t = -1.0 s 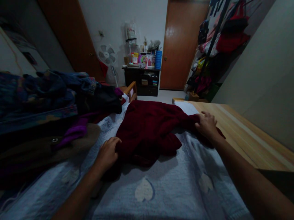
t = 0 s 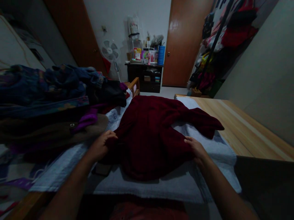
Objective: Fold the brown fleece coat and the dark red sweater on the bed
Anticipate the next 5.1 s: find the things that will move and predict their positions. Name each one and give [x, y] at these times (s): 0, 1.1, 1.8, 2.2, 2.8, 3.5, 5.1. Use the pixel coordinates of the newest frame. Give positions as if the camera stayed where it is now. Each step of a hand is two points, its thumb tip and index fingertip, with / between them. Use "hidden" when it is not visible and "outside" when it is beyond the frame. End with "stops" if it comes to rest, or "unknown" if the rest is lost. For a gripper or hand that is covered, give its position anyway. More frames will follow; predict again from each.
left hand: [115, 141]/[119, 141] [151, 170]/[158, 167] [153, 155]/[155, 151] [161, 167]/[162, 159] [147, 167]/[157, 160] [155, 172]/[155, 162] [153, 160]/[158, 154]
right hand: [184, 139]/[183, 137] [197, 141]/[197, 136] [194, 142]/[191, 142] [198, 141]/[194, 140] [200, 139]/[198, 142] [201, 127]/[205, 121] [188, 108]/[188, 110]

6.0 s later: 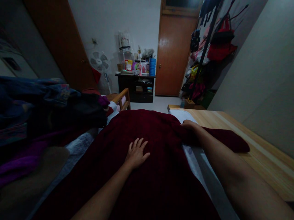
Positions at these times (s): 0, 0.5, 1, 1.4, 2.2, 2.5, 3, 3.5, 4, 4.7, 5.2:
dark red sweater: [146, 154] [148, 152] [148, 152] [148, 152] [148, 156] [147, 159] [146, 164] [146, 165] [148, 166] [149, 166] [147, 168]
left hand: [148, 153]/[147, 142] [148, 153]/[147, 142] [148, 153]/[147, 142] [147, 153]/[147, 142] [150, 201]/[158, 175] outside/[149, 190] outside/[139, 217] outside outside outside outside
right hand: [179, 128]/[181, 127] [184, 111]/[185, 111] [177, 126]/[183, 125] [187, 118]/[187, 118] [189, 130]/[187, 129] [182, 141]/[187, 144] [187, 153]/[188, 148] [196, 172]/[197, 159] [207, 190]/[203, 168] [214, 204]/[210, 172] [212, 195]/[205, 178]

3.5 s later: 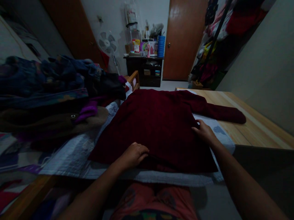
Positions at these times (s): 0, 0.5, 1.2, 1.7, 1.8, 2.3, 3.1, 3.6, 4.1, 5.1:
left hand: [147, 156]/[151, 155] [149, 168]/[153, 160] [149, 160]/[153, 157] [149, 169]/[157, 163] [150, 172]/[158, 162] [142, 153]/[147, 146] [117, 131]/[120, 127] [115, 118]/[123, 113] [119, 112]/[120, 115] [142, 119]/[143, 117]
right hand: [192, 128]/[194, 121] [198, 136]/[198, 126] [201, 140]/[202, 126] [201, 137]/[198, 130] [187, 133]/[182, 128] [149, 133]/[151, 125] [151, 133]/[151, 125] stops

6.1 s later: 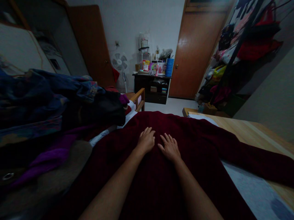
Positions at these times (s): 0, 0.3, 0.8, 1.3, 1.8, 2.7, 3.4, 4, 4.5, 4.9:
dark red sweater: [160, 158] [161, 157] [160, 154] [160, 154] [160, 154] [159, 152] stops
left hand: [154, 137]/[155, 132] [158, 133]/[156, 128] [149, 122]/[146, 119] unknown
right hand: [159, 144]/[161, 135] [162, 143]/[161, 136] [161, 143]/[163, 135] [162, 143]/[163, 135] [162, 143]/[163, 136] [162, 143]/[164, 136] [162, 143]/[163, 135] [163, 126]/[167, 121] [178, 117]/[178, 117] [180, 118]/[183, 118]

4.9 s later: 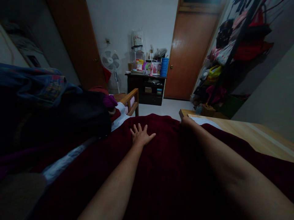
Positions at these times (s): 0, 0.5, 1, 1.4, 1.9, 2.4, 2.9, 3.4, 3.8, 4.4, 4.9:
right hand: [179, 122]/[183, 121] [180, 131]/[183, 127] [183, 125]/[184, 124] [176, 133]/[181, 131] [180, 133]/[183, 131] [183, 118]/[183, 119] [176, 125]/[176, 126] [172, 127]/[177, 123] [168, 127]/[173, 121] [162, 130]/[164, 124] [167, 129]/[173, 125]

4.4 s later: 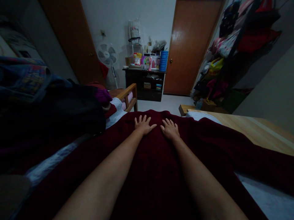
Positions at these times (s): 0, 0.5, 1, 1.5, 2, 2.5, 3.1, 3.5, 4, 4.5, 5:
dark red sweater: [155, 158] [155, 158] [156, 166] [155, 180] [154, 201] [162, 214] outside outside outside outside outside
left hand: [156, 125]/[150, 118] [148, 125]/[144, 118] [162, 144]/[159, 134] [140, 157]/[133, 143] [157, 193]/[155, 170] outside/[135, 193] outside unknown
right hand: [161, 125]/[163, 120] [166, 125]/[172, 121] [165, 135]/[166, 129] [173, 155]/[176, 145] [165, 181]/[167, 163] [181, 197]/[184, 175] outside outside outside unknown

